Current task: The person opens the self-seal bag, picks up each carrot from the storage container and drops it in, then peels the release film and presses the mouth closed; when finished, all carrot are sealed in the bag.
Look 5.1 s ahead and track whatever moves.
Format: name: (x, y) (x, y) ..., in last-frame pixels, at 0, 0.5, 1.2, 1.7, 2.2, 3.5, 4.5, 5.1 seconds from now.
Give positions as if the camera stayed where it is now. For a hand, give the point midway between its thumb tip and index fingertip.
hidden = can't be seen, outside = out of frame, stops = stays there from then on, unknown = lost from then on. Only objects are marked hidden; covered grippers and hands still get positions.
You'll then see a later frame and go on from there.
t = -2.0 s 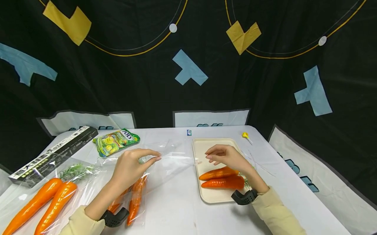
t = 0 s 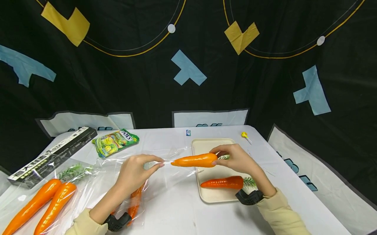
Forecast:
light orange toy carrot: (197, 161) (185, 172) (187, 177) (187, 177) (179, 176) (178, 172) (172, 175) (177, 172)
clear self-seal bag: (170, 168) (169, 177) (168, 183) stops
left hand: (159, 163) (163, 169) (165, 172) (165, 171) (165, 172) (166, 172) (159, 169) (166, 167)
right hand: (206, 159) (194, 169) (196, 170) (209, 173) (201, 172) (196, 166) (193, 169) (198, 163)

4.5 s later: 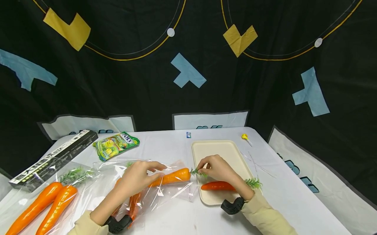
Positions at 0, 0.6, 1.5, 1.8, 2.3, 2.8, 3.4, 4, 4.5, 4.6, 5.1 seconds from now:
dark orange toy carrot: (222, 187) (222, 187) (222, 187) (222, 187) (222, 187) (222, 187) (226, 185) (215, 177) (198, 179) (195, 179) (179, 186)
left hand: (160, 171) (166, 169) (167, 170) (165, 168) (164, 170) (164, 172) (164, 175) stops
right hand: (193, 170) (198, 165) (195, 170) (194, 171) (203, 170) (225, 176) (233, 183) (223, 176) (205, 177) (202, 178) (188, 182)

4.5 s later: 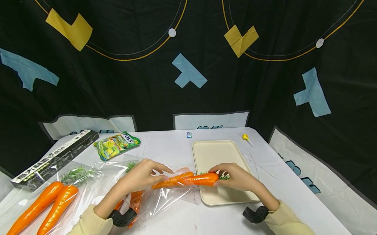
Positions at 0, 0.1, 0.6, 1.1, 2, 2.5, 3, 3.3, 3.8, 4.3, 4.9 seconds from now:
dark orange toy carrot: (199, 180) (196, 180) (180, 186) (178, 190) (174, 192) (167, 192) stops
left hand: (165, 176) (166, 175) (166, 176) (166, 177) (165, 176) (166, 178) (167, 178) (168, 176) (169, 166) (173, 165) (177, 167)
right hand: (206, 177) (203, 178) (189, 182) (189, 185) (198, 183) (192, 183) (197, 185) (198, 201) (195, 204) (195, 207) (196, 202)

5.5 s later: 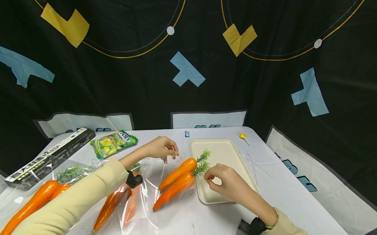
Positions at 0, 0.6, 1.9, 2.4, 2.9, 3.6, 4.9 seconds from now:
light orange toy carrot: (179, 172) (182, 173) (174, 171) (159, 171) (157, 174) (160, 175) (161, 180)
dark orange toy carrot: (176, 189) (190, 183) (189, 172) (173, 176) (169, 181) (171, 183) (171, 190)
clear self-seal bag: (174, 183) (186, 173) (184, 158) (172, 159) (170, 165) (175, 169) (178, 176)
thin clear release film strip: hidden hidden (189, 124) (189, 130) (192, 136) (200, 141) (212, 158)
left hand: (173, 155) (170, 144) (151, 131) (156, 127) (166, 130) (178, 133) (183, 144)
right hand: (202, 181) (213, 159) (215, 140) (212, 147) (200, 146) (191, 138) (200, 138)

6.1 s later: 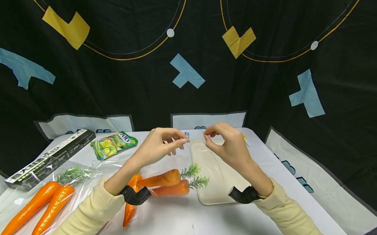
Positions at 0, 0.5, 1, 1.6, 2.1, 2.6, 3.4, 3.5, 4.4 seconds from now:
dark orange toy carrot: (171, 189) (172, 189) (171, 188) (172, 183) stops
clear self-seal bag: (178, 175) (179, 174) (178, 174) (176, 167) (177, 167) (177, 168) (176, 166) stops
thin clear release film strip: (213, 159) (212, 157) (211, 155) (207, 142) (208, 143) (208, 144) (211, 145) (212, 144) (231, 153)
left hand: (182, 142) (182, 141) (182, 140) (173, 134) (173, 135) (174, 135) (171, 134) (171, 134) (167, 132)
right hand: (202, 136) (205, 136) (206, 136) (221, 134) (211, 138) (210, 137) (226, 141) (229, 142) (251, 154)

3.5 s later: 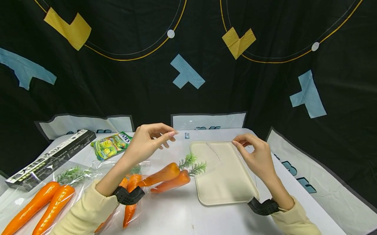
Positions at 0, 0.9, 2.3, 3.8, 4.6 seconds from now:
dark orange toy carrot: (173, 182) (172, 182) (173, 179) (169, 173) (170, 173)
clear self-seal bag: (176, 166) (175, 165) (172, 161) (166, 158) (168, 159)
thin clear release film strip: (212, 144) (231, 153) (242, 162) (263, 148) (260, 153)
left hand: (171, 134) (167, 132) (158, 130) (154, 131) (155, 133)
right hand: (229, 142) (251, 155) (270, 168) (280, 158) (277, 160)

